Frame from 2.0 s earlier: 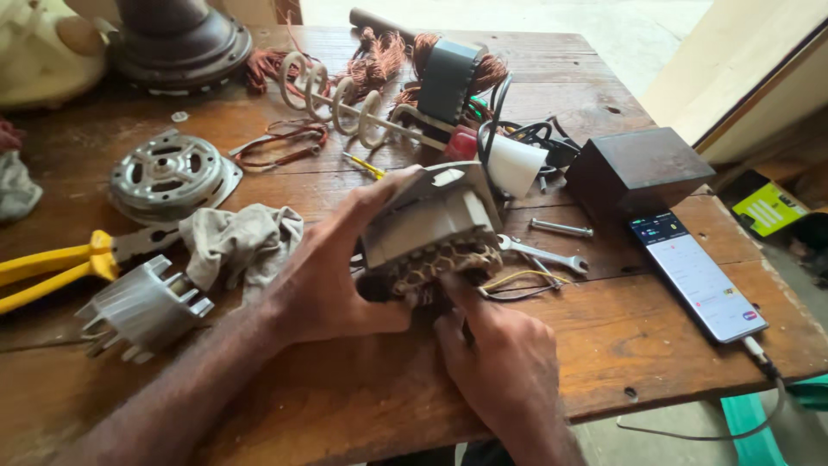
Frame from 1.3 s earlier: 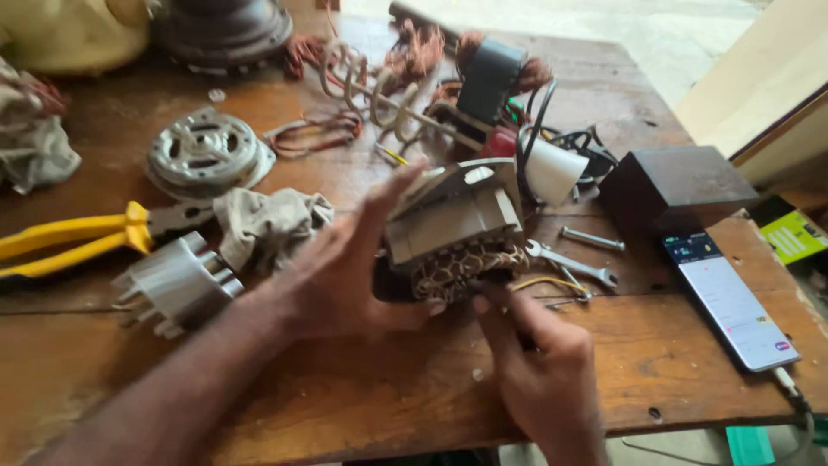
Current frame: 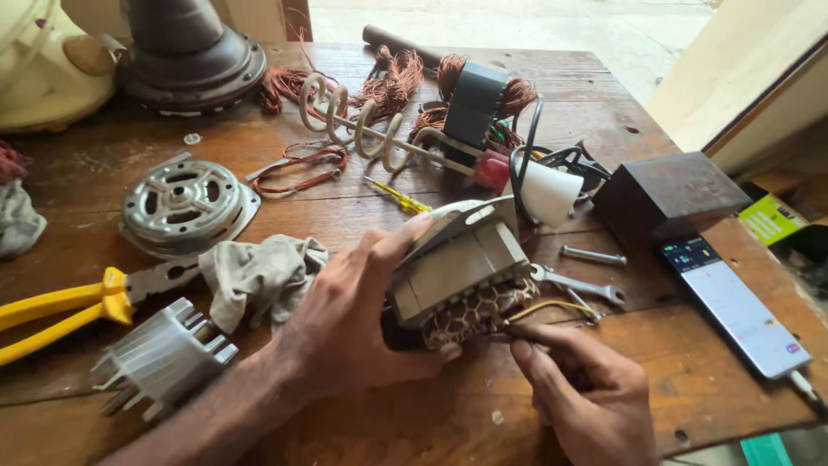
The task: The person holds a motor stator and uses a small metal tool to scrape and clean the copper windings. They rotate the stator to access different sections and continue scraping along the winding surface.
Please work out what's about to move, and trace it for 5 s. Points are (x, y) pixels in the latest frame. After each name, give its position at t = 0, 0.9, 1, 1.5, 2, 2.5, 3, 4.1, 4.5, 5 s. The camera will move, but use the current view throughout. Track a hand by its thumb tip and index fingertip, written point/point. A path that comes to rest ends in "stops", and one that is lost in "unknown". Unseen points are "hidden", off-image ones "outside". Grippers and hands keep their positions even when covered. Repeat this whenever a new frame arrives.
right hand: (524, 353)/(515, 332) (506, 360)/(499, 332) (507, 361)/(497, 334) (505, 359)/(495, 333) (504, 357)/(497, 330) (505, 358)/(495, 330) (504, 352)/(498, 327) stops

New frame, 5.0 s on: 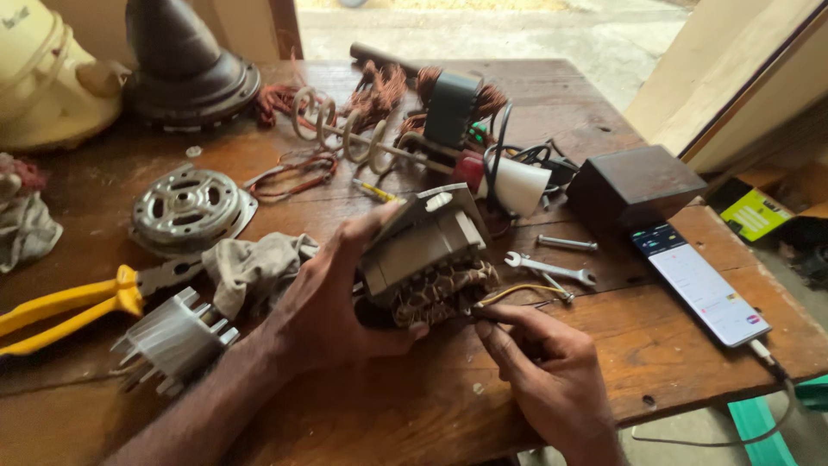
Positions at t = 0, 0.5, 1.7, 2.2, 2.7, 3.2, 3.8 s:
right hand: (487, 333)/(481, 315) (432, 324)/(437, 312) (440, 352)/(444, 316) (438, 354)/(435, 313) (444, 341)/(439, 318) (438, 361)/(449, 314) (467, 356)/(461, 337)

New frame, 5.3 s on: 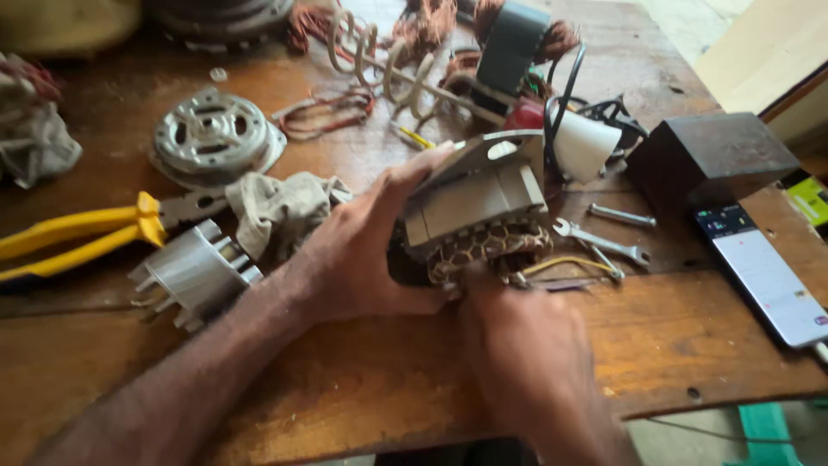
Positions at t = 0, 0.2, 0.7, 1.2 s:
right hand: (478, 302)/(471, 273) (486, 304)/(471, 272) (460, 307)/(465, 263) (470, 300)/(477, 261)

